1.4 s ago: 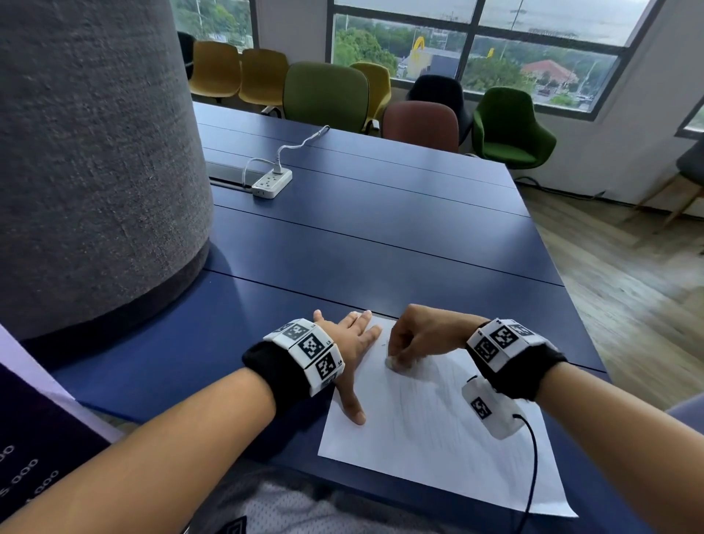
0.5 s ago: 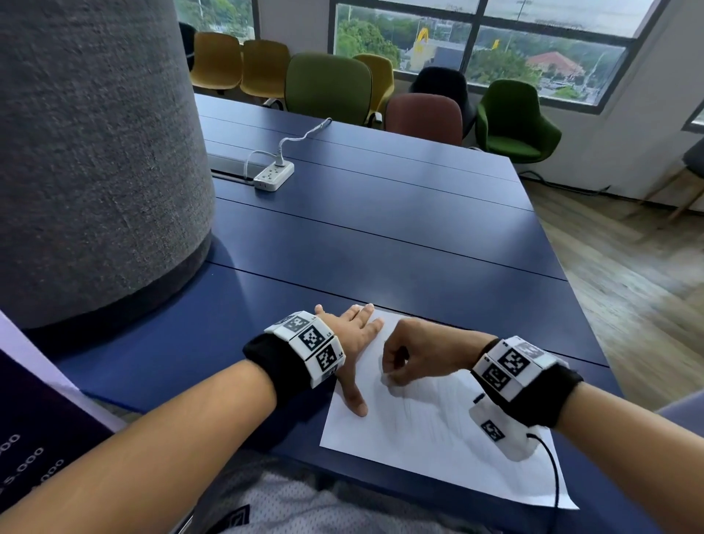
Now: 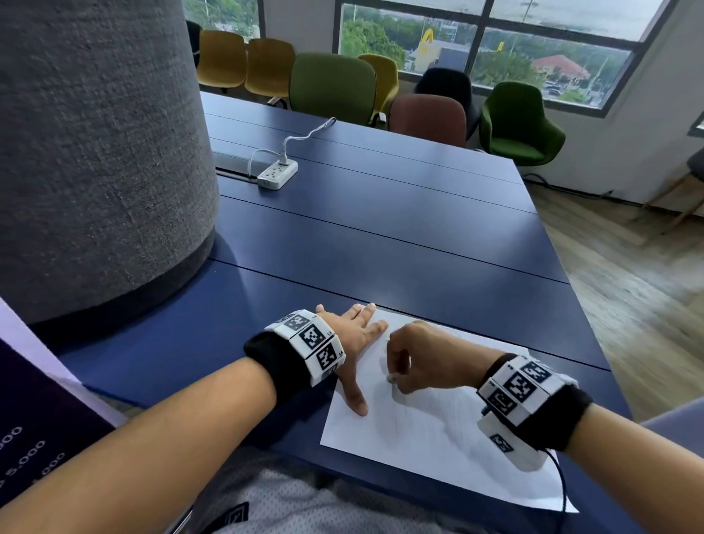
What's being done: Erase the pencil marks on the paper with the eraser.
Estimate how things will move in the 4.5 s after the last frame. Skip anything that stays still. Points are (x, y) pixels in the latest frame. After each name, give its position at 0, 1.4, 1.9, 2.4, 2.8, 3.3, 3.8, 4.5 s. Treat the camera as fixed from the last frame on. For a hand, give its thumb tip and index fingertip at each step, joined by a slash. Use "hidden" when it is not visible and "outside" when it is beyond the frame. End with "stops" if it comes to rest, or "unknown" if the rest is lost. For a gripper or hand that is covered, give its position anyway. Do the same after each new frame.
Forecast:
small white eraser: (391, 379) (389, 399) (389, 407) (393, 343) (392, 361) (393, 334) (401, 355) (404, 332)
right hand: (393, 383)/(396, 376) (391, 402)/(394, 396) (390, 409)/(390, 403) (394, 347)/(399, 345) (393, 359)/(396, 357) (393, 332)/(398, 332) (402, 355)/(404, 350) (404, 333)/(408, 333)

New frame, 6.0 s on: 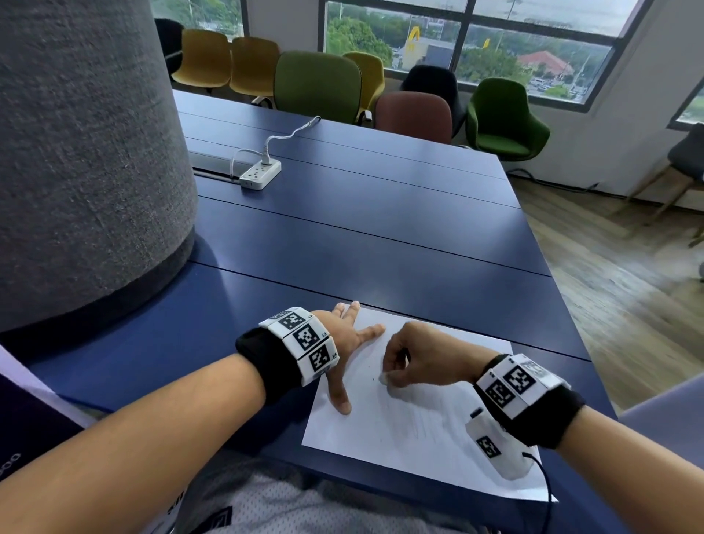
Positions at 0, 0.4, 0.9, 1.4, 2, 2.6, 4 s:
small white eraser: (384, 379) (389, 412) (389, 400) (390, 383) (397, 341) (398, 348) (397, 376)
right hand: (384, 380)/(390, 379) (387, 414)/(390, 409) (389, 402)/(393, 398) (393, 387)/(395, 383) (399, 343)/(403, 341) (402, 349)/(404, 346) (406, 377)/(402, 374)

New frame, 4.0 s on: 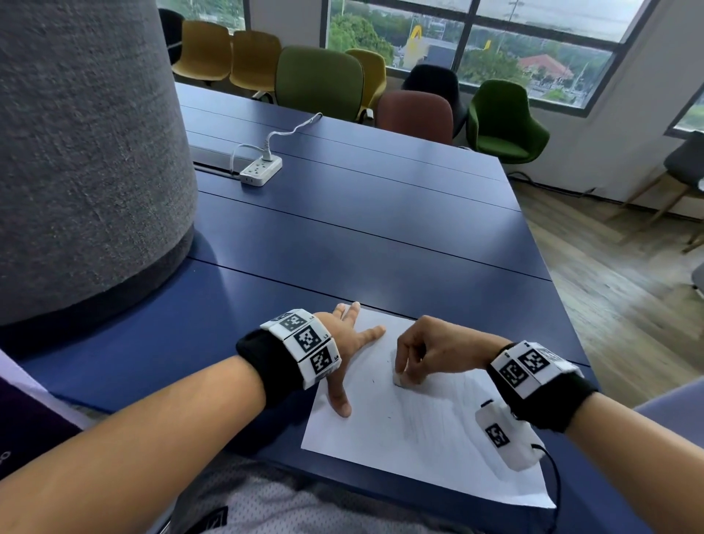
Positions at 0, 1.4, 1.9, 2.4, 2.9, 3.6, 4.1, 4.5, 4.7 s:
small white eraser: (397, 379) (404, 400) (402, 412) (405, 337) (401, 382) (462, 452) (460, 460) stops
left hand: (343, 414)/(383, 321) (342, 414)/(383, 320) (342, 414)/(383, 321) (343, 414)/(383, 321) (343, 415)/(383, 321) (343, 416)/(374, 321) (414, 476)/(415, 397) (400, 447)/(386, 374) (425, 461)/(402, 380)
right hand: (406, 380)/(403, 376) (414, 403)/(405, 398) (410, 413)/(402, 409) (410, 338)/(409, 333) (406, 385)/(405, 382) (452, 451)/(459, 456) (458, 461)/(453, 432) (457, 462)/(453, 441) (457, 464)/(455, 451)

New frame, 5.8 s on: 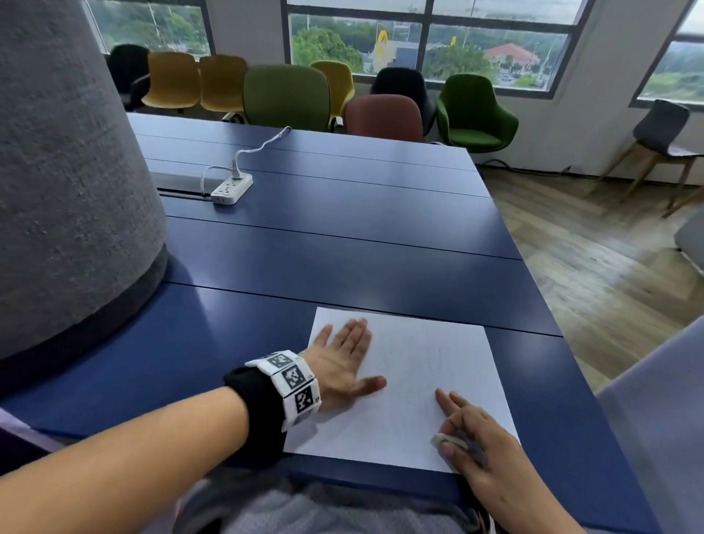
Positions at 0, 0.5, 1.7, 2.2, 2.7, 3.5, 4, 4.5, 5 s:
small white eraser: (441, 440) (440, 438) (397, 331) (388, 332) (383, 347) (386, 344) (383, 375) (382, 365) (388, 405)
left hand: (382, 382)/(367, 329) (368, 388)/(356, 333) (368, 389)/(371, 314) (363, 399)/(370, 317) (363, 398)/(370, 316) (364, 399)/(371, 315) (363, 401)/(369, 313) (363, 408)/(370, 312) (363, 407)/(369, 313)
right hand: (436, 448)/(435, 438) (434, 445)/(436, 435) (394, 328)/(397, 326) (386, 333)/(388, 330) (386, 347)/(384, 345) (388, 344)/(386, 342) (385, 375)/(380, 372) (385, 367)/(382, 364) (395, 404)/(386, 404)

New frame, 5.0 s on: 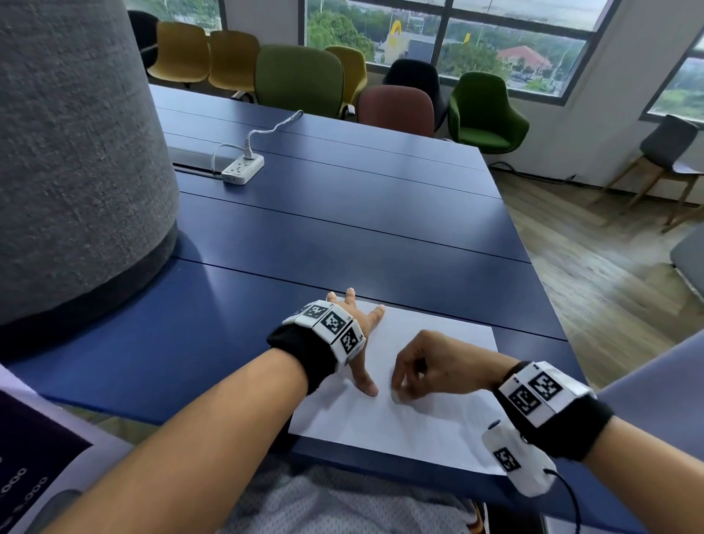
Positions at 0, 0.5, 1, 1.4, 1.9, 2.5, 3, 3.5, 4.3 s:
small white eraser: (396, 395) (400, 423) (396, 406) (396, 377) (404, 321) (403, 326) (402, 341) (404, 330) (400, 345)
right hand: (403, 395)/(395, 394) (405, 422)/(398, 420) (402, 406)/(394, 404) (401, 375)/(397, 373) (403, 320)/(406, 317) (403, 325)/(405, 322) (402, 339)/(401, 338) (402, 329)/(407, 330) (399, 346)/(403, 345)

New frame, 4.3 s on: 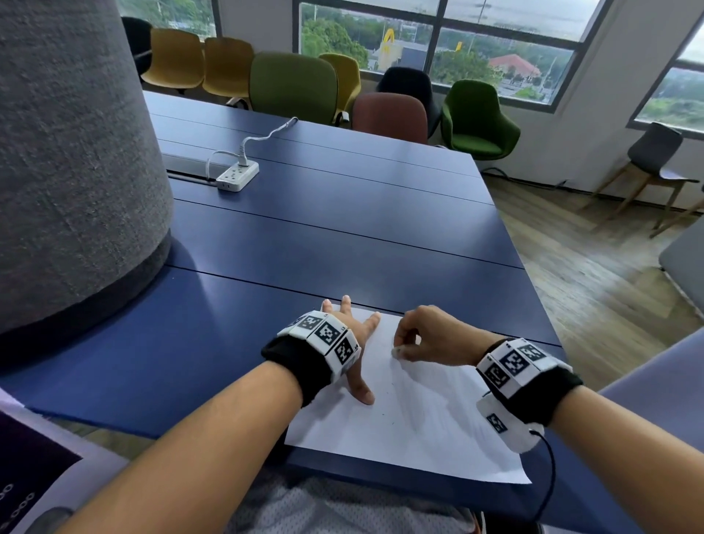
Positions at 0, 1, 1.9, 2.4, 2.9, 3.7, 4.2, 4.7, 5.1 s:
small white eraser: (397, 352) (394, 391) (403, 423) (394, 370) (396, 338) (403, 342) (403, 343) (405, 337) (404, 369)
right hand: (396, 354)/(400, 353) (396, 394)/(394, 389) (407, 426)/(402, 419) (395, 372)/(397, 370) (396, 340)/(399, 337) (400, 343)/(403, 340) (402, 344)/(404, 343) (404, 338)/(409, 340) (402, 369)/(406, 367)

